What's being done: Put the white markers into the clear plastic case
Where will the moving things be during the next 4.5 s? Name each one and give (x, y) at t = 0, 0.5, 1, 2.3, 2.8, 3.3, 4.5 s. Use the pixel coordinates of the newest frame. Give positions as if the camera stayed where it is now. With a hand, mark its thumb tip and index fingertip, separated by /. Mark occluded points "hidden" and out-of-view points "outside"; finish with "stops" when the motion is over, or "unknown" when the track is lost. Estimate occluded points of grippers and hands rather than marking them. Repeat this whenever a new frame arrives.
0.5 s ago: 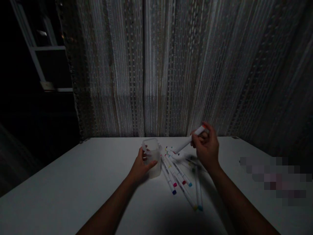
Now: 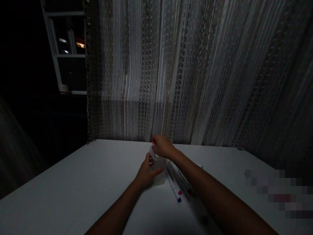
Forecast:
white marker with orange cap: (155, 146) (154, 157) (156, 156) (154, 166) (155, 166) (156, 166) (168, 165)
left hand: (163, 168)/(156, 152) (164, 168)/(156, 152) (163, 163)/(157, 152) (160, 163)/(155, 149) (161, 165)/(157, 151) (164, 167)/(159, 153) (167, 173)/(162, 158)
right hand: (154, 146)/(152, 144) (183, 147)/(182, 149) (183, 167)/(181, 167) (171, 168)/(167, 154) (174, 166)/(171, 153) (172, 159)/(168, 153) (164, 178)/(164, 159)

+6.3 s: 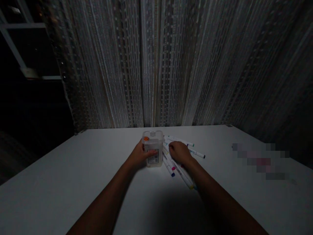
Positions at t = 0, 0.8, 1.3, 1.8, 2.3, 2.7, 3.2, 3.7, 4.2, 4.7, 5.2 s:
left hand: (158, 152)/(153, 141) (157, 149)/(151, 134) (157, 150)/(151, 140) (157, 149)/(151, 135) (153, 143)/(148, 124) (149, 142)/(145, 126) (150, 137)/(144, 122) (154, 145)/(147, 129) (152, 137)/(146, 123) (158, 148)/(150, 132) (160, 148)/(151, 132)

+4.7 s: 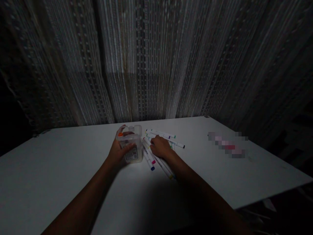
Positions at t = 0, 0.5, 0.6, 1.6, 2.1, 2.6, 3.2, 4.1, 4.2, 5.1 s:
white marker with dark red cap: hidden hidden hidden hidden hidden hidden (155, 151) (156, 149) (156, 149) (152, 134)
left hand: (135, 142)/(127, 126) (136, 143)/(128, 126) (136, 142)/(128, 126) (137, 146)/(131, 134) stops
right hand: (152, 145)/(152, 144) (152, 145)/(152, 144) (152, 144)/(152, 144) (152, 144)/(152, 144) (152, 145)/(152, 144) (156, 145)/(152, 145) (156, 144)/(155, 143) (153, 145)/(155, 143) (153, 145)/(155, 142) (152, 136)/(152, 129)

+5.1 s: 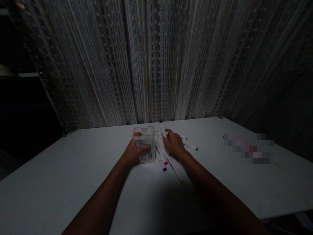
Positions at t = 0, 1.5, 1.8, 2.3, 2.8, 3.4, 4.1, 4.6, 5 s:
white marker with dark red cap: (164, 135) (166, 136) (166, 136) (165, 141) (164, 142) (163, 143) (138, 130) (142, 137) (145, 143)
right hand: (164, 137)/(164, 130) (166, 133)/(167, 118) (165, 134)/(165, 120) (165, 131)/(167, 122) (165, 131)/(168, 125) (165, 130)/(168, 126) (138, 127)/(136, 127) (135, 133)/(137, 140) (142, 125)/(140, 125)

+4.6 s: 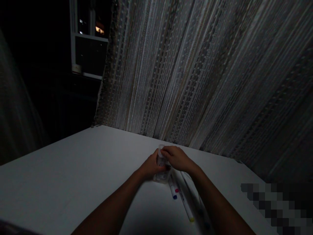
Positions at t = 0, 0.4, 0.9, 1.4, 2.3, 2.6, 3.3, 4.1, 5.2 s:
white marker with dark red cap: (167, 157) (166, 162) (166, 163) (168, 163) (168, 164) (168, 165) (168, 164) (166, 163) (165, 163)
left hand: (168, 169)/(166, 151) (170, 169)/(166, 153) (173, 169)/(168, 159) (175, 170)/(169, 162) (174, 169)/(169, 162) (174, 170)/(170, 161) (175, 170)/(169, 162) (173, 169)/(167, 158) (172, 170)/(167, 156)
right hand: (162, 151)/(161, 157) (173, 147)/(169, 145) (179, 164)/(175, 161) (277, 202)/(269, 195) (271, 201)/(263, 192) (199, 165)/(193, 160) (175, 166)/(170, 162) (176, 163)/(172, 158) (175, 161)/(170, 157)

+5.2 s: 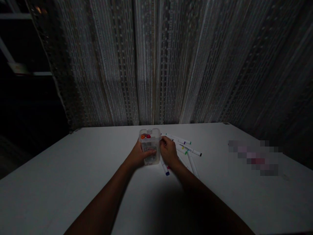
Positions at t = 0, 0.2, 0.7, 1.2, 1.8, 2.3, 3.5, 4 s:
white marker with dark blue cap: (163, 164) (163, 164) (167, 164) (168, 139) (152, 119) (146, 144) (153, 146) (154, 146)
right hand: (161, 141)/(156, 139) (160, 147)/(158, 145) (158, 153)/(160, 149) (166, 132)/(167, 133) (157, 113)/(158, 101) (149, 136)/(145, 139) (165, 153)/(163, 147) (164, 151)/(163, 149)

